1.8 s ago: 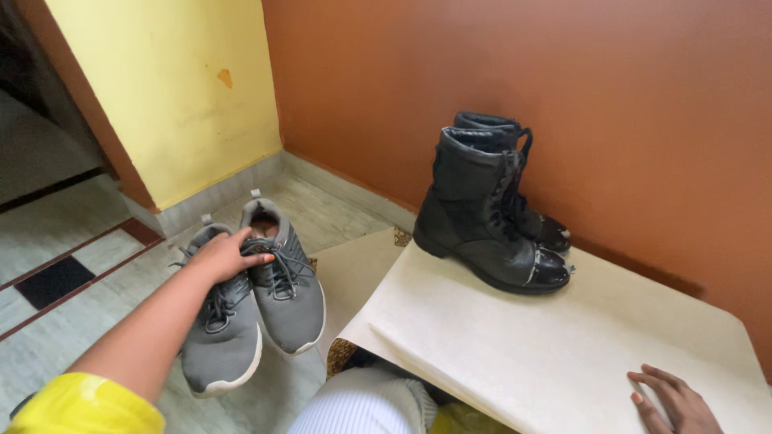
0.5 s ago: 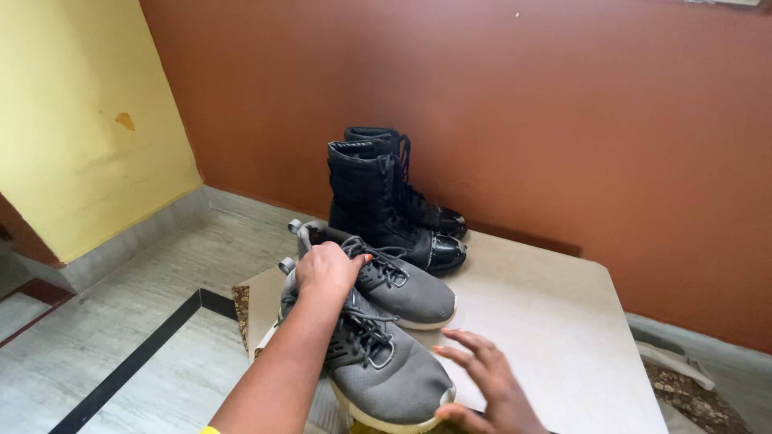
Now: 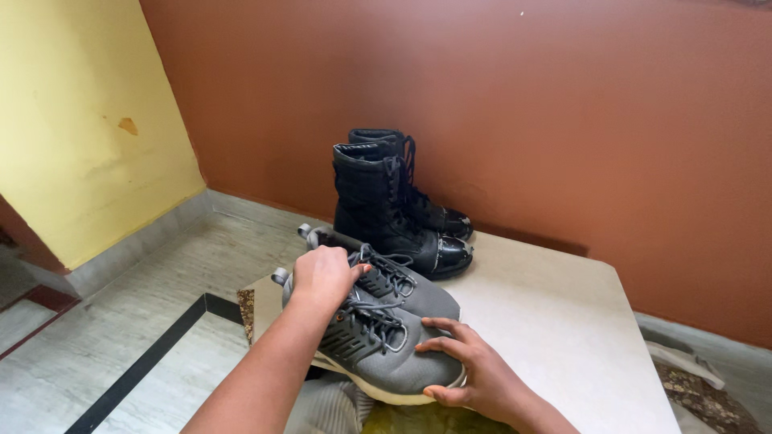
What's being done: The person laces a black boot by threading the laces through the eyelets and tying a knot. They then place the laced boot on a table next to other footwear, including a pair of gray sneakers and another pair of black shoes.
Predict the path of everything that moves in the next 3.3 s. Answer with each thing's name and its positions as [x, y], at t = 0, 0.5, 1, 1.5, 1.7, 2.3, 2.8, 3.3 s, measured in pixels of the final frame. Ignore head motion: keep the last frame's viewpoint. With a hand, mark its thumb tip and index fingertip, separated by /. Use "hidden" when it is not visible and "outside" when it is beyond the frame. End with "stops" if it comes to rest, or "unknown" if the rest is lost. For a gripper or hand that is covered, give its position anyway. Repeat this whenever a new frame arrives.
pair of gray sneakers: [380, 321] [376, 323] [378, 315] [374, 320] [370, 332] [371, 310] [598, 293] [605, 288]
left hand: [371, 268]/[339, 272] [374, 272]/[343, 267] [324, 280]/[294, 256] [318, 277]/[306, 272] [315, 278]/[304, 277] [271, 260]/[278, 255] [337, 224]/[325, 223] [346, 229]/[326, 225]
right hand: [429, 398]/[417, 350] [431, 408]/[425, 351] [432, 417]/[426, 343] [408, 372]/[404, 318] [352, 313]/[357, 264] [369, 271]/[372, 246] [591, 228]/[610, 214] [593, 242]/[616, 239]

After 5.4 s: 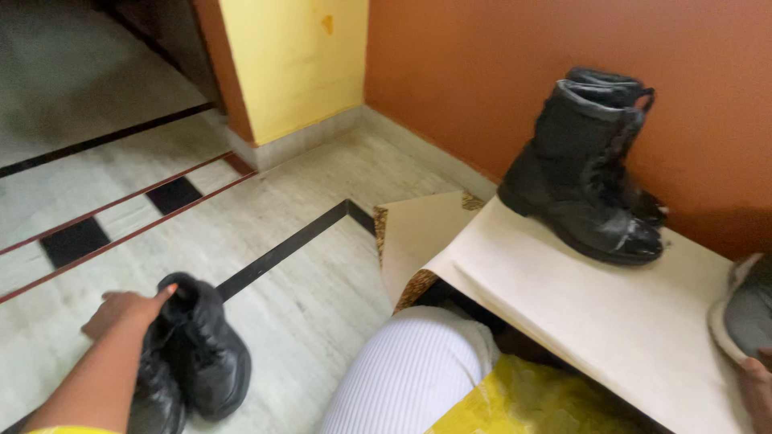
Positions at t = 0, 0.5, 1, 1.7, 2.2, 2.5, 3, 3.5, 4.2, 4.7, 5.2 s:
pair of black low-cut shoes: [183, 356] [257, 285] [334, 212] [499, 259] [531, 269] [577, 278] [589, 288] [593, 291] [641, 304] [628, 304] [640, 307]

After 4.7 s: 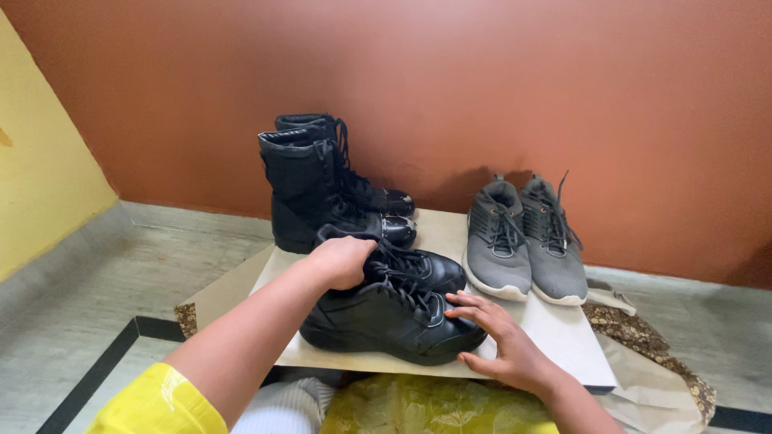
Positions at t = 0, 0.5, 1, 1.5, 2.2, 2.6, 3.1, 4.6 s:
left hand: [357, 270]/[370, 249] [364, 285]/[369, 246] [317, 159]/[298, 134] [299, 143]/[302, 124] [318, 150]/[317, 122] [316, 144]/[317, 119] [313, 140]/[315, 109] [266, 175]/[281, 184]
right hand: [464, 360]/[448, 316] [467, 365]/[451, 321] [521, 272]/[523, 250] [512, 273]/[516, 246] [516, 274]/[518, 246] [518, 274]/[519, 246] [511, 267]/[513, 241] [413, 211]/[416, 196]

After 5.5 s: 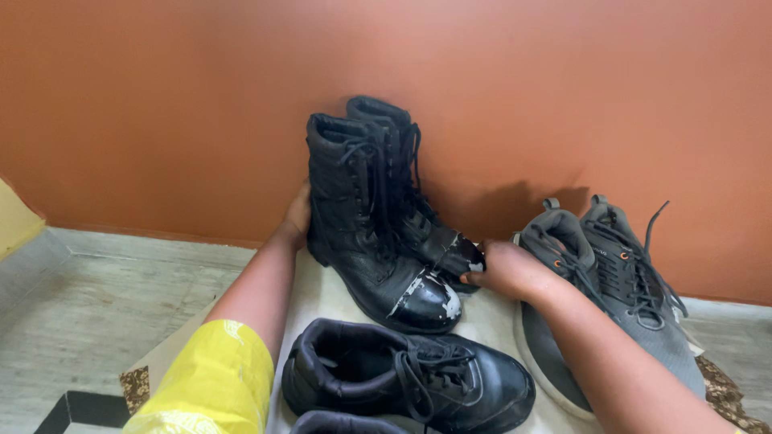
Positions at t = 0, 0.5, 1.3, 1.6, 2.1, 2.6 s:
pair of black low-cut shoes: [404, 392] [404, 392] [404, 392] [414, 395] [391, 378] [344, 349]
pair of tall black boots: [384, 223] [389, 220] [424, 245] stops
left hand: [309, 175]/[336, 180] [311, 187]/[309, 186] [315, 328]/[324, 297] [371, 410]/[364, 345] [329, 380]/[351, 342] [276, 319]/[318, 293]
right hand: [467, 282]/[482, 262] [467, 286]/[473, 245] [592, 308]/[644, 260] [585, 311]/[627, 258] [543, 356]/[539, 315] [551, 368]/[544, 335]

